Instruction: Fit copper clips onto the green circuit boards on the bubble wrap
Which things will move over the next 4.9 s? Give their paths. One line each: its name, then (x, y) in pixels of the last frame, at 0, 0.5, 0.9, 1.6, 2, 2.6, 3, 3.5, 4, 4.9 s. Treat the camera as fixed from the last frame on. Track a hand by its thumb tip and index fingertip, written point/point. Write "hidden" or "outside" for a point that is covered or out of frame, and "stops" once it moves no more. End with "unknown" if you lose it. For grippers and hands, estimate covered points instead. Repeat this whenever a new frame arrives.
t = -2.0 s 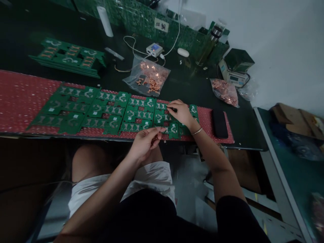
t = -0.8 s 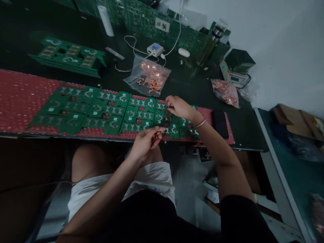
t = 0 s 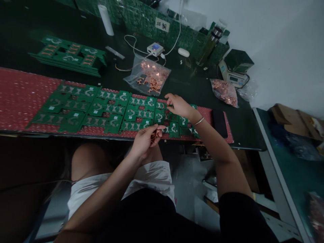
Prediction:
small copper clip: hidden hidden hidden hidden hidden (162, 132) (161, 134) (165, 138) (171, 117) hidden
left hand: (161, 125)/(165, 127) (159, 125)/(164, 128) (159, 126)/(164, 128) (158, 123)/(163, 127) (160, 126)/(162, 131) (164, 130)/(163, 135) (164, 132)/(161, 139) (168, 137)/(166, 141) (166, 133)/(165, 137) (161, 128)/(162, 134)
right hand: (170, 106)/(164, 100) (170, 107)/(163, 100) (170, 107)/(163, 100) (171, 113)/(166, 109) (159, 134)/(159, 135) (163, 136)/(163, 134) (163, 135)/(162, 135) (168, 139)/(168, 137) (171, 119)/(169, 119) (165, 125)/(162, 124)

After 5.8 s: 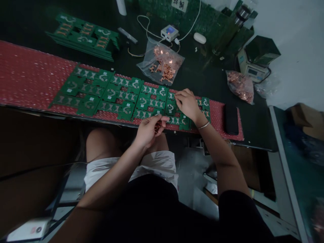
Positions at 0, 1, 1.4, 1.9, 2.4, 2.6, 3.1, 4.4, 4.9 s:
handful of copper clips: (158, 126) hidden hidden hidden (151, 122) (147, 121) (154, 123) (153, 126) (120, 127)
small copper clip: hidden (167, 118) (167, 119) (170, 95) (169, 94) (171, 95) (171, 95) (171, 95) hidden
left hand: (165, 115)/(169, 119) (167, 115)/(168, 117) (170, 117)/(167, 122) (162, 112)/(164, 117) (155, 108)/(161, 113) (149, 103)/(159, 110) (157, 106)/(165, 107) (157, 113)/(160, 117) (124, 117)/(128, 114)
right hand: (176, 98)/(173, 100) (169, 121)/(166, 122) (170, 121)/(166, 121) (171, 98)/(167, 98) (172, 99)/(168, 99) (168, 110)/(164, 108) (168, 119)/(169, 118) (167, 113)/(164, 112) (153, 94)/(151, 95)

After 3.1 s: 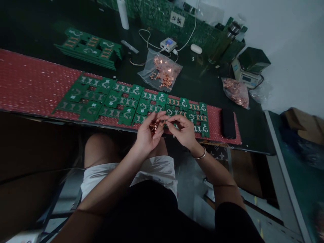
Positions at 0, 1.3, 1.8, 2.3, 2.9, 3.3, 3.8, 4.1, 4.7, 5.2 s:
handful of copper clips: (154, 127) (153, 131) (122, 131) (116, 129) (120, 120) (125, 123) (123, 126) (121, 128) (119, 131) (106, 132)
left hand: (157, 111)/(165, 112) (157, 118)/(159, 121) (125, 122)/(129, 119) (121, 117)/(127, 119) (119, 105)/(131, 109) (126, 108)/(134, 116) unknown
right hand: (167, 124)/(168, 122) (167, 117)/(164, 117) (153, 100)/(151, 100) (153, 99)/(150, 101) (129, 119)/(124, 117) (129, 120)/(129, 121) (145, 116)/(144, 117) (155, 124)/(153, 122) (153, 100)/(151, 100) (149, 98)/(146, 99)

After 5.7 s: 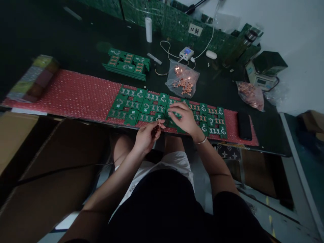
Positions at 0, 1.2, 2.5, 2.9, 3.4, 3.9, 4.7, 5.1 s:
handful of copper clips: (154, 132) (154, 130) (154, 133) (159, 137) (164, 143) hidden hidden hidden
left hand: (160, 121)/(164, 123) (158, 124)/(163, 122) (155, 123)/(162, 124) (170, 133)/(170, 135) (171, 136)/(170, 142) (175, 135)/(174, 142) (180, 133)/(182, 136) (182, 133)/(184, 136)
right hand: (169, 112)/(166, 111) (170, 103)/(167, 103) (160, 132)/(158, 131) (169, 129)/(167, 128) (171, 141)/(168, 136) (175, 140)/(172, 140) (199, 118)/(196, 116) (199, 118)/(195, 116)

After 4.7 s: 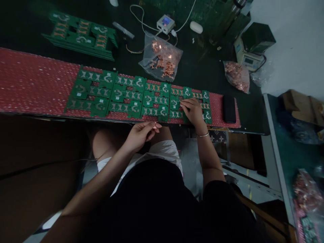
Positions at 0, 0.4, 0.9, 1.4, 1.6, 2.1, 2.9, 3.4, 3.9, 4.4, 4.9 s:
small copper clip: hidden hidden hidden hidden hidden hidden hidden (148, 123) (150, 123) (152, 120) (153, 117)
left hand: (157, 123)/(161, 126) (159, 123)/(163, 126) (157, 124)/(162, 127) (159, 123)/(162, 127) (159, 123)/(158, 132) (152, 122)/(158, 121) (143, 115)/(154, 119) (146, 119)/(151, 125) (153, 122)/(154, 131) (156, 124)/(157, 126) (150, 120)/(152, 125)
right hand: (181, 104)/(179, 103) (181, 105)/(178, 103) (182, 105)/(178, 103) (175, 111)/(172, 109) (158, 129)/(156, 126) (165, 104)/(161, 104) (152, 127)/(147, 126) (152, 124)/(150, 124) (154, 124)/(148, 121) (154, 119)/(155, 122) (156, 118)/(151, 116)

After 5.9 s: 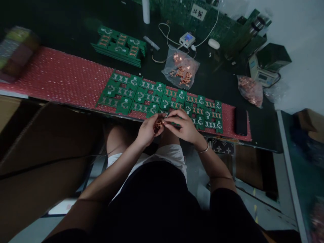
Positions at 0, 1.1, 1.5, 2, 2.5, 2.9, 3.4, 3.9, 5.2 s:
left hand: (160, 114)/(167, 117) (165, 118)/(169, 123) (163, 117)/(167, 122) (156, 112)/(164, 117) (156, 114)/(163, 117) (158, 115)/(165, 120) (158, 117)/(158, 124) (149, 115)/(150, 119) (136, 114)/(136, 114)
right hand: (167, 125)/(163, 121) (173, 108)/(170, 108) (172, 105)/(168, 105) (169, 112)/(165, 109) (158, 126)/(157, 126) (158, 126)/(159, 128) (160, 119)/(161, 122) (149, 115)/(147, 116) (146, 99)/(142, 99)

